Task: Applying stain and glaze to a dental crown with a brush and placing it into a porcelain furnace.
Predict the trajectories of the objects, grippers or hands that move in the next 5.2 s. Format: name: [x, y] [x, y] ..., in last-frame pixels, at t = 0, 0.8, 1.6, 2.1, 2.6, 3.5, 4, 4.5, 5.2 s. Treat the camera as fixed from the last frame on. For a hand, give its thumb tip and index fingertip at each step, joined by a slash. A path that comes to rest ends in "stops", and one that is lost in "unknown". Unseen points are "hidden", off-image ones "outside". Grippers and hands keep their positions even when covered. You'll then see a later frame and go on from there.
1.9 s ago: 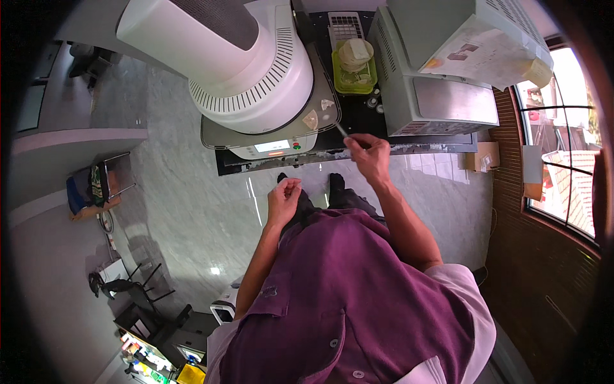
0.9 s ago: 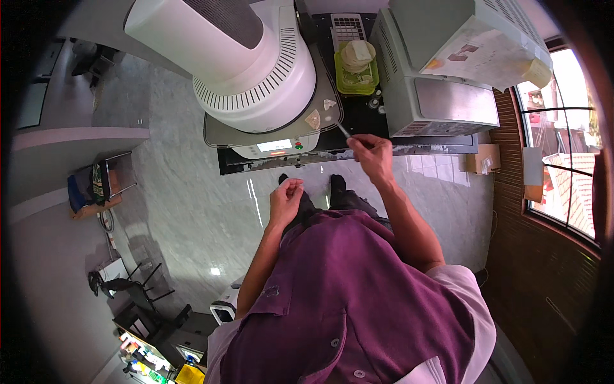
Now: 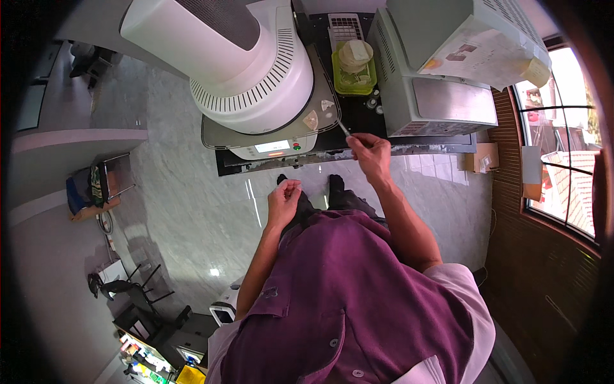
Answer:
left hand: [299, 188]/[299, 182] [297, 188]/[297, 183] [296, 189]/[296, 183] [295, 189]/[295, 184] [296, 190]/[296, 185] [297, 190]/[297, 184] [298, 188]/[297, 182] [318, 140]/[312, 139] [332, 121]/[330, 108]

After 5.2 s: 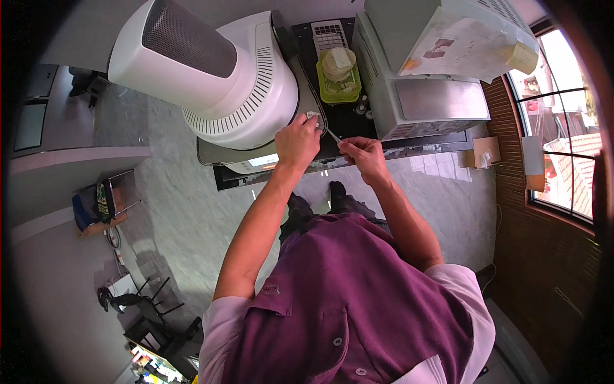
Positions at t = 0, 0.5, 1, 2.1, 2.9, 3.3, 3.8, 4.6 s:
left hand: [320, 131]/[316, 119] [317, 130]/[314, 122] [318, 130]/[314, 123] [319, 129]/[315, 124] [310, 145]/[304, 152] [316, 182]/[311, 184] [298, 198]/[292, 206] [277, 242]/[277, 243]

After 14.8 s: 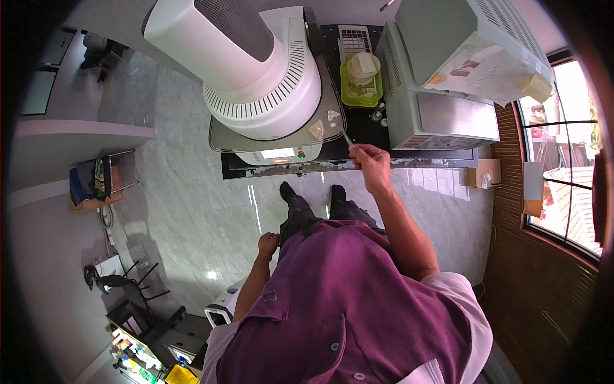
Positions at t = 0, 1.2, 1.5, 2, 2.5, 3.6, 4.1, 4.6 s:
small white dental crown: [333, 125] [330, 127] [334, 123] [330, 127] [330, 127] [331, 126] [337, 122] [344, 119]

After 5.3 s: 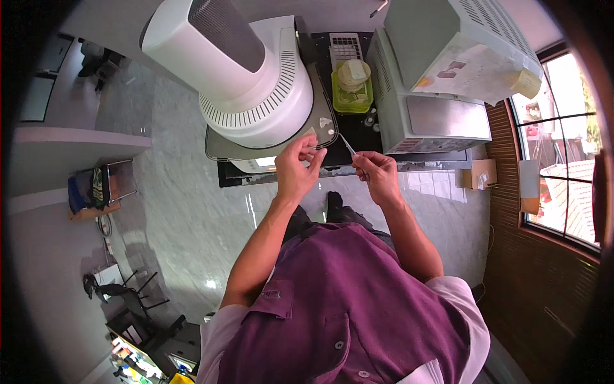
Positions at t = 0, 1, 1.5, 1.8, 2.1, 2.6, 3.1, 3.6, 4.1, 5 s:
small white dental crown: [331, 132] [330, 136] [329, 137] [329, 138] [308, 160] [272, 200] [240, 237] hidden hidden hidden
left hand: [324, 150]/[316, 141] [334, 139]/[331, 129] [334, 141]/[332, 129] [334, 141]/[330, 129] [322, 144]/[321, 147] [301, 208]/[305, 211] [247, 236]/[233, 231] [185, 283]/[186, 278] [149, 296]/[150, 292] [132, 323]/[133, 322]
right hand: [357, 156]/[354, 156] [357, 161]/[353, 162] [357, 162]/[353, 163] [356, 162]/[353, 163] [365, 161]/[362, 162] [353, 158]/[355, 154] [353, 148]/[354, 137] [313, 183]/[315, 174] [172, 238]/[171, 236] [129, 316]/[131, 315]

